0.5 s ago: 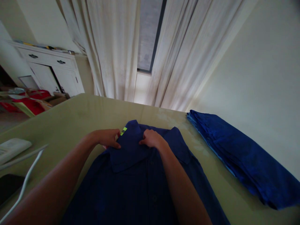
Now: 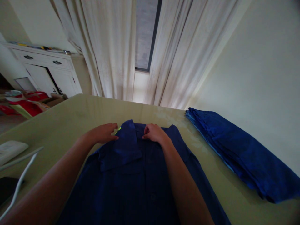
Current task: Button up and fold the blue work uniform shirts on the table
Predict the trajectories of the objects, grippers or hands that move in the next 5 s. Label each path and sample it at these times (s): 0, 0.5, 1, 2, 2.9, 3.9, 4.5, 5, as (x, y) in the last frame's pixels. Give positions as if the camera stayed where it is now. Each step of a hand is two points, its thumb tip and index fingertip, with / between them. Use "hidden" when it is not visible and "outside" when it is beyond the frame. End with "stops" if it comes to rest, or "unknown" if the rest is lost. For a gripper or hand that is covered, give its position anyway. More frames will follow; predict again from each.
dark blue work shirt with logo and reflective stripes: (142, 176) (144, 177) (145, 178) (140, 205) (148, 195) (147, 188) (148, 188) (142, 203)
left hand: (118, 139)/(119, 131) (121, 172)/(138, 142) (119, 173)/(130, 156) (98, 163)/(114, 151) (157, 147)/(154, 141) (172, 131)/(169, 132) (176, 133)/(175, 129) (124, 152)/(125, 138)
right hand: (143, 139)/(145, 135) (148, 142)/(145, 138) (131, 132)/(137, 134) (123, 170)/(122, 161) (181, 163)/(178, 162) (184, 161)/(181, 161) (178, 162)/(178, 150) (177, 163)/(177, 148)

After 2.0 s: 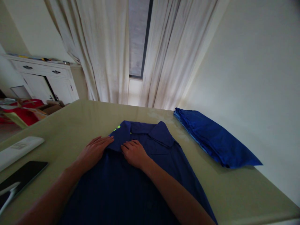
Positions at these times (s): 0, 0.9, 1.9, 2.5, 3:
dark blue work shirt with logo and reflective stripes: (136, 178) (142, 171) (141, 168) (143, 169) (138, 178)
left hand: (102, 149)/(115, 141) (148, 136)/(146, 132) (161, 125)/(159, 127) (164, 127)/(164, 124) (123, 143)/(123, 132)
right hand: (123, 154)/(121, 148) (168, 148)/(165, 147) (169, 146)/(167, 146) (165, 146)/(166, 139) (164, 148)/(165, 138)

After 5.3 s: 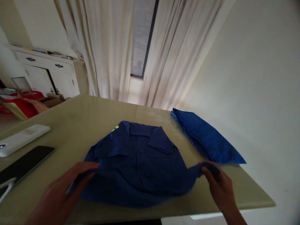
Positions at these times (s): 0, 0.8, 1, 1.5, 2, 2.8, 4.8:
dark blue work shirt with logo and reflective stripes: (138, 166) (135, 145) (135, 145) (144, 120) (141, 146) (140, 153) (144, 154)
right hand: (203, 168)/(200, 167) (156, 134)/(153, 123) (157, 132)/(154, 128) (173, 129)/(170, 127) (173, 164)/(168, 159) (147, 136)/(150, 129) unknown

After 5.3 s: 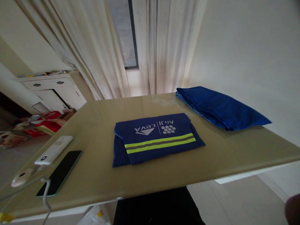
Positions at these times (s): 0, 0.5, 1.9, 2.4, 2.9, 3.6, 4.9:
dark blue work shirt with logo and reflective stripes: (156, 139) (156, 139) (172, 158) (172, 154) (156, 85) (156, 147) (214, 97)

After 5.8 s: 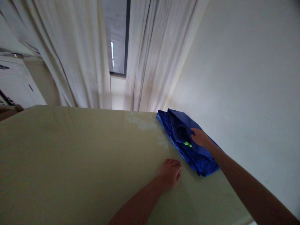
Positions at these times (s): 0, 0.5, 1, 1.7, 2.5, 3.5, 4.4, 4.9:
dark blue work shirt with logo and reflective stripes: (190, 131) (193, 132) (197, 138) (195, 138) (195, 153) (86, 98) (23, 137) (23, 137)
dark blue work shirt: (195, 159) (195, 159) (195, 159) (195, 159) (195, 159) (195, 159) (176, 119) (100, 122)
left hand: (180, 174)/(182, 170) (181, 175)/(183, 170) (181, 174)/(182, 171) (180, 175)/(183, 171) (174, 161)/(176, 161) (81, 66)/(74, 61) unknown
right hand: (194, 134)/(188, 129) (178, 141)/(179, 138) (189, 152)/(191, 149) (181, 143)/(185, 138) (186, 167)/(186, 164) (168, 108)/(170, 106) outside (180, 121)/(184, 123)

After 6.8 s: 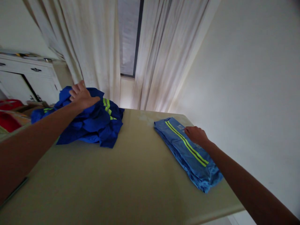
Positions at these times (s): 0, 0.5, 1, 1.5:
dark blue work shirt: (94, 117) (77, 116) stops
light blue work shirt with reflective stripes: (187, 148) (185, 149) (125, 78) hidden
light blue folded work garment: (199, 183) (199, 183) (199, 183) (187, 151)
left hand: (101, 95)/(83, 81) (126, 151)/(127, 145) unknown
right hand: (184, 130)/(185, 135) (180, 128)/(181, 132) outside (177, 145)/(177, 147)

